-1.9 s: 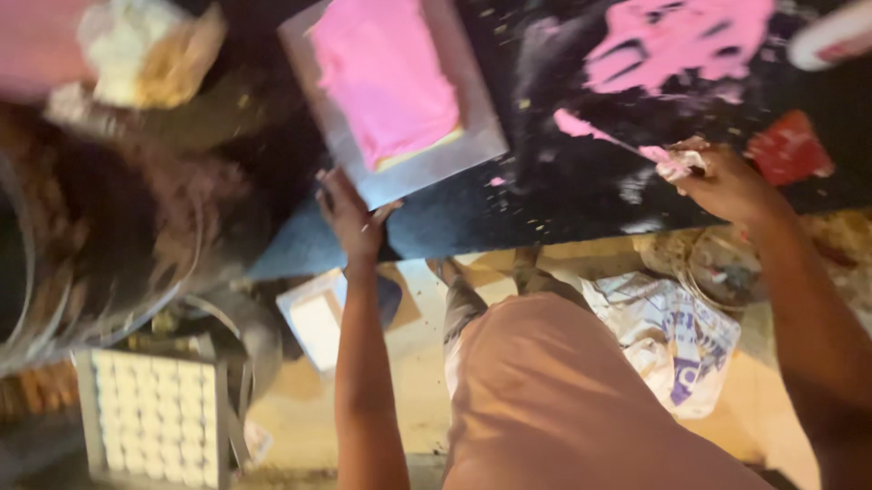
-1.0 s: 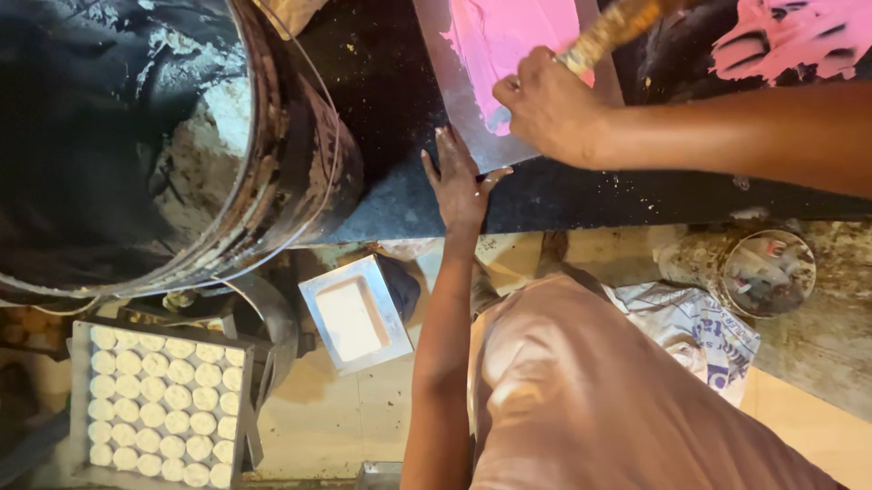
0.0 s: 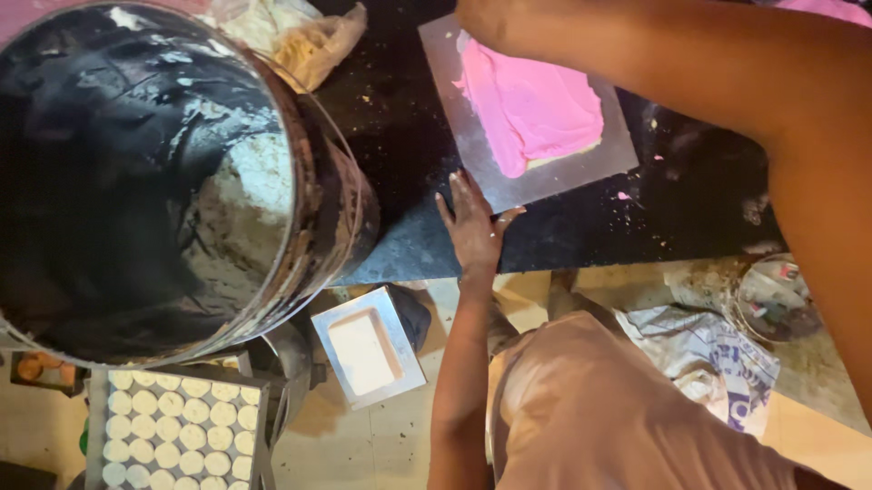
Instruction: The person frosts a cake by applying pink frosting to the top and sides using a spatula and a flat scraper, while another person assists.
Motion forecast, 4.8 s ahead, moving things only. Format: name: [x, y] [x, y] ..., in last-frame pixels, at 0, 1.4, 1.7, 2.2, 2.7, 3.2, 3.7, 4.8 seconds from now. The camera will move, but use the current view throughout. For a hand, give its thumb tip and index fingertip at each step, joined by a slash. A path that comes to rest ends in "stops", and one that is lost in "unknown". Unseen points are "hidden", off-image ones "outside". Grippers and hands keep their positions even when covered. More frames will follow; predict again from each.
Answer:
pink frosted cake on silver board: [531, 102] [543, 96] [545, 94] [530, 96] [513, 114] [518, 123] [576, 124] [581, 125]
long spatula with wooden handle: hidden [769, 139] [710, 173] [739, 286] [756, 312] [714, 137] [684, 252] [548, 335]
left hand: [524, 212]/[461, 174] [463, 171]/[439, 156] [462, 101]/[455, 111] [457, 34]/[431, 21] [441, 52]/[447, 26] [419, 155]/[412, 156] [505, 216]/[498, 213] [449, 219]/[446, 200]
right hand: [533, 88]/[535, 81] [783, 162]/[767, 129] [705, 166]/[698, 145] [741, 299]/[744, 279] [752, 318]/[743, 320] [701, 107]/[697, 106] [682, 233]/[685, 215] [548, 332]/[552, 297]

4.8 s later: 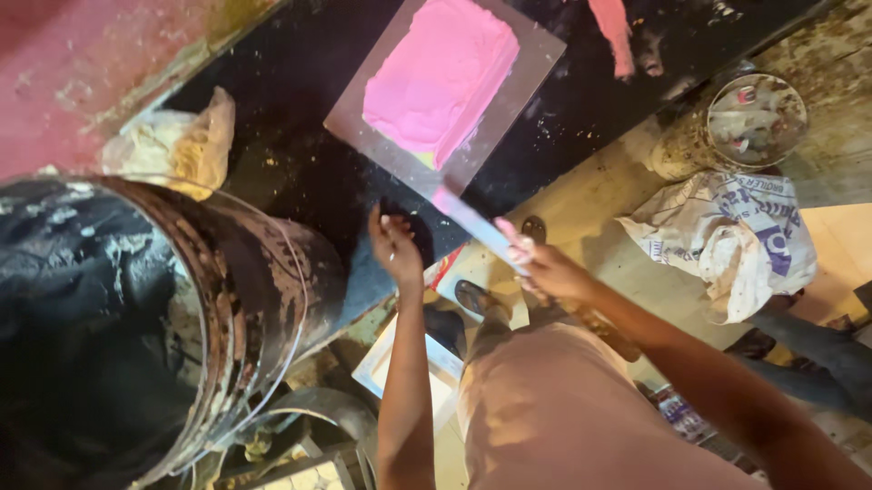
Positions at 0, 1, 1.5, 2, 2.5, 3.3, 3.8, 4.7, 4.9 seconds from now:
pink frosted cake on silver board: [440, 78] [407, 89] [392, 108] [405, 82] [415, 62] [394, 86] [380, 92] [401, 64] [405, 55]
long spatula with wooden handle: [525, 259] [566, 51] [497, 18] [661, 94] [673, 74] [663, 38] outside outside outside
left hand: [389, 218]/[378, 205] [397, 217]/[408, 209] [370, 193]/[367, 192] [375, 200]/[345, 216] [525, 152]/[441, 161] [355, 174]/[323, 189] [374, 199]/[344, 215] [389, 177]/[355, 172] [391, 165]/[357, 159]
right hand: [523, 256]/[509, 226] [546, 38]/[534, 31] [487, 15]/[477, 19] [647, 77]/[642, 57] [669, 71]/[672, 43] [665, 56]/[659, 54] [550, 6]/outside [679, 16]/outside outside

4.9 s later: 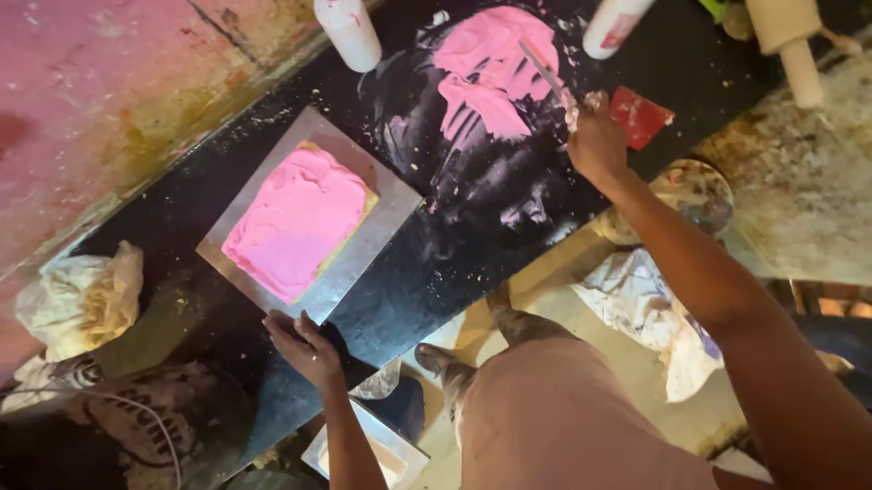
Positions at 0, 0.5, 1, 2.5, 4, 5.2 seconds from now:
pink frosted cake on silver board: [300, 223] [298, 231] [294, 223] [272, 237] [279, 218] [261, 224]
long spatula with wooden handle: [572, 112] [567, 95] [524, 176] [228, 226] [331, 204] [229, 239]
left hand: [299, 320]/[265, 318] [310, 328]/[271, 330] [321, 330]/[271, 326] [315, 336]/[276, 329] [305, 321]/[268, 317] [300, 325]/[266, 319]
right hand: [578, 132]/[579, 111] [583, 112]/[572, 86] [529, 174]/[504, 162] [260, 284]/[256, 276] [322, 264]/[316, 260] [263, 288]/[265, 278]

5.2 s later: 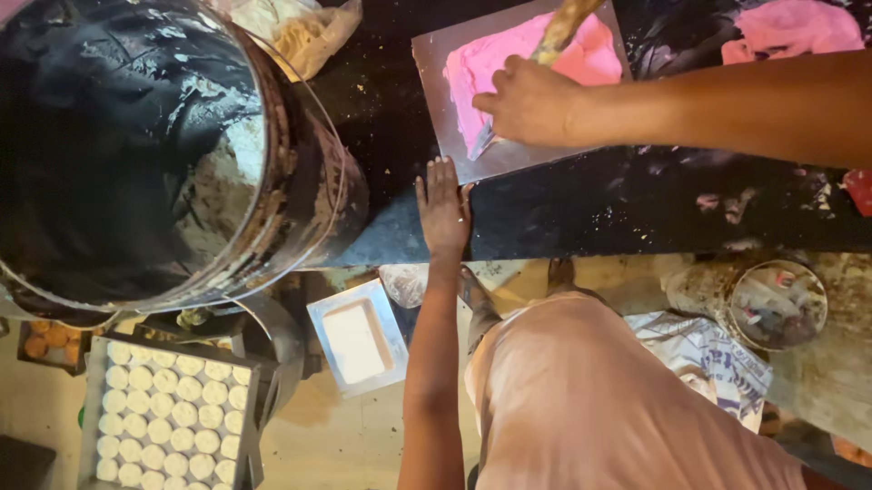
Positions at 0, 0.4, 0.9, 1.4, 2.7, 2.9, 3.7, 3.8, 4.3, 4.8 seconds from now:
pink frosted cake on silver board: [520, 75] [526, 77] [543, 83] [520, 90] [531, 84] [524, 86] [548, 89] [547, 92] [552, 79] [569, 70]
long spatula with wooden handle: [542, 57] [616, 39] [756, 109] [671, 178] [845, 134] [794, 160] hidden hidden hidden [692, 130]
left hand: [467, 184]/[445, 158] [464, 184]/[443, 157] [467, 177]/[446, 151] [422, 105]/[416, 101] [479, 171]/[470, 152] [491, 199]/[467, 168] [505, 197]/[477, 164] [507, 198]/[478, 165] [507, 193]/[481, 159] [515, 197]/[493, 161]
right hand: [523, 122]/[527, 115] [601, 104]/[612, 94] [770, 128]/[747, 103] [673, 158]/[662, 157] [833, 138]/[852, 108] [787, 169]/[768, 140] [532, 56]/[522, 46] [535, 68]/[527, 61] [536, 20]/[526, 11] [627, 149]/[613, 139]

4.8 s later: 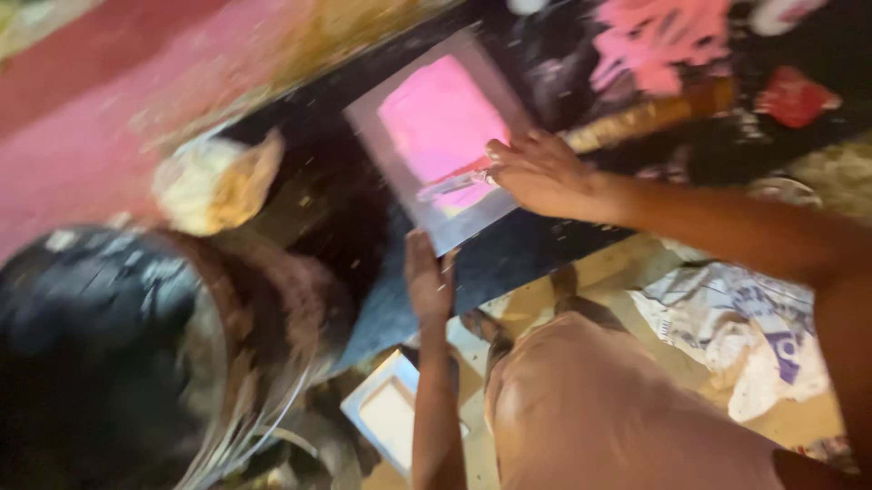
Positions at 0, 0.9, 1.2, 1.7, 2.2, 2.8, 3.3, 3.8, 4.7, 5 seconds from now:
pink frosted cake on silver board: [444, 131] [428, 137] [436, 138] [424, 136] [432, 130] [440, 130] [427, 134] [427, 122] [427, 124] [436, 134]
long spatula with wooden handle: [559, 144] [663, 118] [532, 108] [448, 141] [459, 106] [714, 30] [656, 117] [452, 127] [454, 118] [455, 119]
right hand: [516, 183]/[501, 178] [666, 133]/[645, 117] [501, 163]/[491, 161] [454, 189]/[453, 181] [437, 166]/[437, 158] [707, 37]/[709, 29] [660, 129]/[639, 120] [447, 179]/[442, 171] [460, 174]/[458, 164] [401, 99]/[392, 96]

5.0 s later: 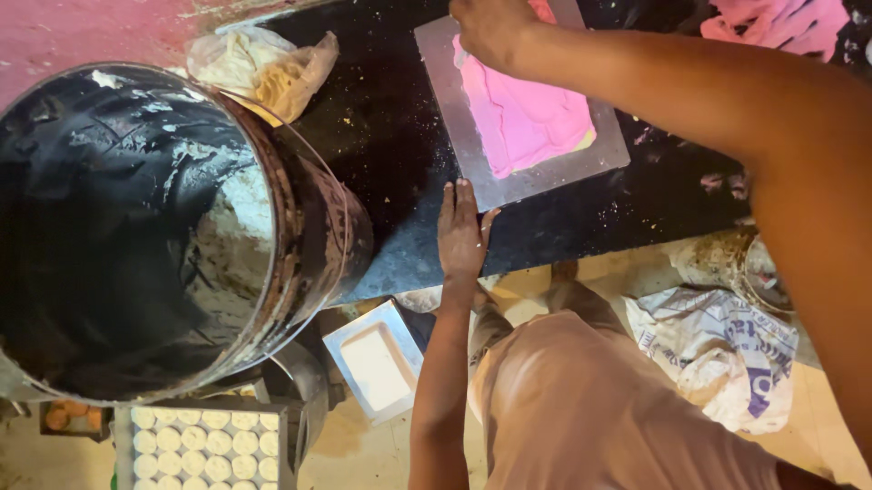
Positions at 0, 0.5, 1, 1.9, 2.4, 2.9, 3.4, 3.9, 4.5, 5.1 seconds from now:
pink frosted cake on silver board: [523, 93] [524, 80] [529, 91] [541, 84] [490, 90] [497, 112] [516, 96] [510, 101] [524, 87] [518, 84]
long spatula with wooden handle: [561, 80] [560, 83] [714, 58] [709, 206] [617, 36] [669, 125] [806, 136] [804, 89] [659, 122] [527, 82]
left hand: [497, 209]/[465, 182] [492, 205]/[460, 178] [493, 212]/[461, 188] [493, 199]/[469, 176] [435, 204]/[411, 199] [395, 153]/[394, 143] [461, 193]/[441, 172] [477, 207]/[448, 183] [471, 195]/[441, 174] [468, 194]/[444, 172]
right hand: [501, 41]/[492, 35] [548, 150]/[551, 140] [696, 127]/[709, 117] [697, 205]/[695, 180] [621, 43]/[607, 28] [662, 118]/[645, 103] [807, 146]/[813, 123] [801, 106]/[800, 93] [659, 132]/[640, 124] [498, 138]/[495, 130]

